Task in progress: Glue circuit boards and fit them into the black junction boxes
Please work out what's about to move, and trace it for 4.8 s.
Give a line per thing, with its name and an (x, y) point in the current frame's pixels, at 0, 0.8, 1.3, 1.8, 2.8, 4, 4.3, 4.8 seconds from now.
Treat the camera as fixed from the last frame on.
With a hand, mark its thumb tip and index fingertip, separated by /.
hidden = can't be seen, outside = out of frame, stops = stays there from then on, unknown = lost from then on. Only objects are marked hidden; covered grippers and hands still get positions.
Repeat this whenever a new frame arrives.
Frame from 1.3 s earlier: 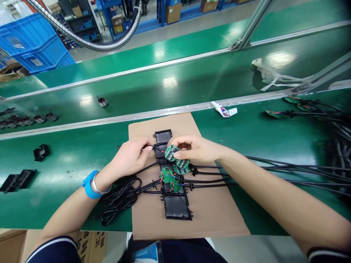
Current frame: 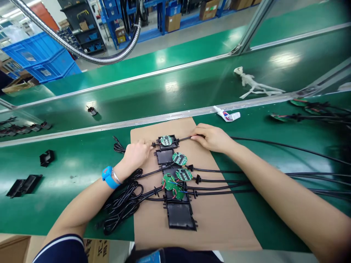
round green circuit board with black cables: (179, 159) (177, 151) (171, 152) stops
round green circuit board with black cables: (184, 175) (184, 175) (184, 175) (184, 175) (174, 161) (174, 164) stops
round green circuit board with black cables: (169, 181) (169, 181) (169, 181) (169, 181) (169, 181) (186, 209) (183, 206) (177, 191)
round green circuit board with black cables: (177, 192) (177, 192) (177, 192) (177, 192) (177, 192) (185, 230) (192, 238) (187, 237)
left hand: (151, 147)/(150, 145) (145, 158)/(147, 156) (140, 162)/(144, 158) (136, 167)/(138, 156) (145, 173)/(148, 169) (188, 215)/(184, 203) (189, 216)/(174, 201) (179, 197)/(172, 198)
right hand: (192, 136)/(191, 139) (188, 158)/(187, 152) (192, 152)/(191, 156) (195, 156)/(193, 157) (189, 168)/(188, 162) (196, 213)/(192, 220) (208, 226)/(202, 234) (199, 229)/(199, 236)

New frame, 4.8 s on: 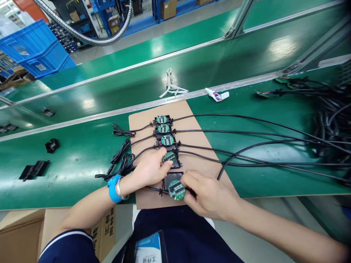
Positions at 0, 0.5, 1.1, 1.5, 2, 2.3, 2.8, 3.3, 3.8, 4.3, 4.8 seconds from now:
round green circuit board with black cables: (177, 190) (175, 196) (175, 196) (174, 197) (174, 178) (176, 178) (174, 179) stops
white glue tube: (217, 95) (217, 95) (217, 95) (217, 95) (217, 95) (217, 95) (217, 95) (217, 95) (216, 93) (187, 122) (165, 142)
left hand: (172, 164)/(165, 165) (169, 166)/(167, 157) (155, 160)/(156, 158) (162, 197)/(161, 188) (156, 181)/(154, 185) (159, 185)/(159, 182) (124, 185)/(136, 182) (131, 191)/(141, 190) (141, 176)/(151, 177) (176, 139)/(172, 132) (170, 142)/(163, 146)
right hand: (188, 186)/(187, 190) (187, 155)/(182, 154) (189, 156)/(189, 160) (198, 191)/(197, 187) (198, 176)/(201, 181) (199, 175)/(202, 179) (199, 175)/(197, 180) (196, 174)/(194, 177) (208, 96)/(212, 102) (179, 125)/(187, 118) (167, 143)/(172, 144)

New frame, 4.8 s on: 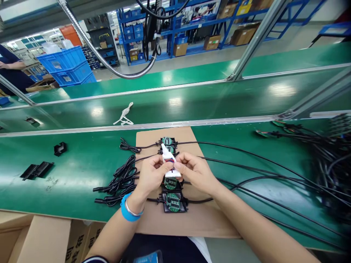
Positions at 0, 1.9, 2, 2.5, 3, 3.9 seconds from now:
white glue tube: (170, 162) (178, 163) (179, 164) (181, 135) (177, 133) (179, 135)
left hand: (177, 164)/(169, 167) (180, 168)/(185, 171) (179, 163)/(185, 169) (171, 170)/(172, 160) (172, 174)/(172, 162) (173, 175)/(172, 162)
right hand: (174, 164)/(178, 167) (178, 170)/(178, 165) (180, 169)/(177, 164) (175, 132)/(180, 136) (171, 130)/(176, 133) (172, 133)/(177, 136)

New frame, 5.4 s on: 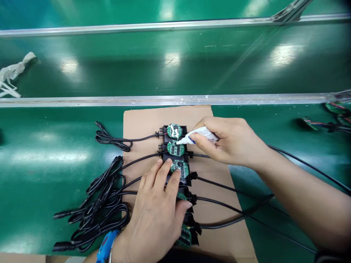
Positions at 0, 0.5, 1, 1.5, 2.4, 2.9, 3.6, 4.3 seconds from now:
white glue tube: (197, 136) (191, 146) (190, 134) (198, 147) (195, 170) (196, 161) (203, 172) (216, 192)
left hand: (183, 199)/(180, 172) (184, 199)/(180, 173) (183, 199)/(180, 173) (185, 201)/(182, 173) (179, 211)/(180, 190) (178, 206)/(178, 184) (178, 205)/(178, 183) (175, 239)/(184, 228)
right hand: (192, 134)/(195, 138) (185, 146)/(190, 150) (184, 134)/(188, 138) (193, 147)/(198, 152) (190, 170)/(195, 174) (189, 160)/(195, 165) (198, 172)/(199, 174) (209, 190)/(211, 194)

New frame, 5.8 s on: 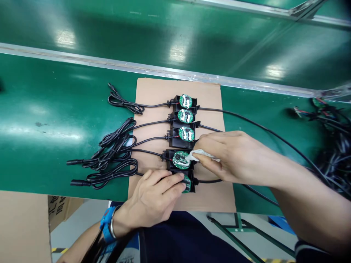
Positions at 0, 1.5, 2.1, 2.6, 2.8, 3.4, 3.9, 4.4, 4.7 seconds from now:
round green circuit board with black cables: (185, 183) (185, 183) (185, 183) (185, 183) (185, 183) (185, 183) (185, 183) (182, 182) (193, 182)
white glue tube: (200, 155) (199, 189) (198, 183) (195, 181) (197, 190) (259, 89) (244, 83) (258, 91) (258, 91)
left hand: (174, 193)/(185, 185) (174, 210)/(182, 206) (175, 212)/(182, 206) (175, 210)/(182, 206) (174, 209)/(183, 204) (168, 204)/(178, 203) (167, 206)/(179, 208) (153, 176)/(158, 173) (163, 186)/(166, 182)
right hand: (197, 155)/(206, 162) (193, 192)/(204, 200) (196, 185)/(207, 195) (195, 184)/(206, 193) (200, 194)/(215, 209) (258, 79)/(251, 87) (250, 74)/(251, 78) (209, 184)/(206, 179) (218, 190)/(213, 191)

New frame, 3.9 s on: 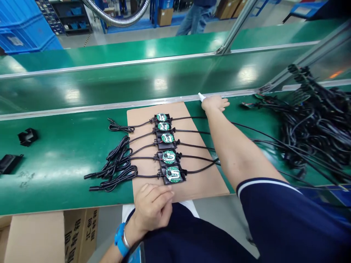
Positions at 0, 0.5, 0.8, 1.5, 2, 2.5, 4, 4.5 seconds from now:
round green circuit board with black cables: (173, 174) (174, 174) (179, 170) (175, 172) (173, 173) (173, 173) (171, 170) (174, 172)
white glue tube: (203, 99) (210, 102) stops
left hand: (167, 198)/(175, 194) (153, 177)/(157, 174) (159, 178)/(161, 176) (160, 180)/(161, 185) (158, 180)/(162, 178) (159, 178)/(162, 178) (167, 185)/(179, 177) (170, 183)/(181, 175)
right hand: (203, 93)/(206, 95) (196, 172)/(192, 168) (204, 176)/(196, 173) (191, 171)/(181, 174) (190, 181)/(179, 174) (188, 182)/(179, 176) (191, 174)/(192, 182) (196, 197)/(189, 193)

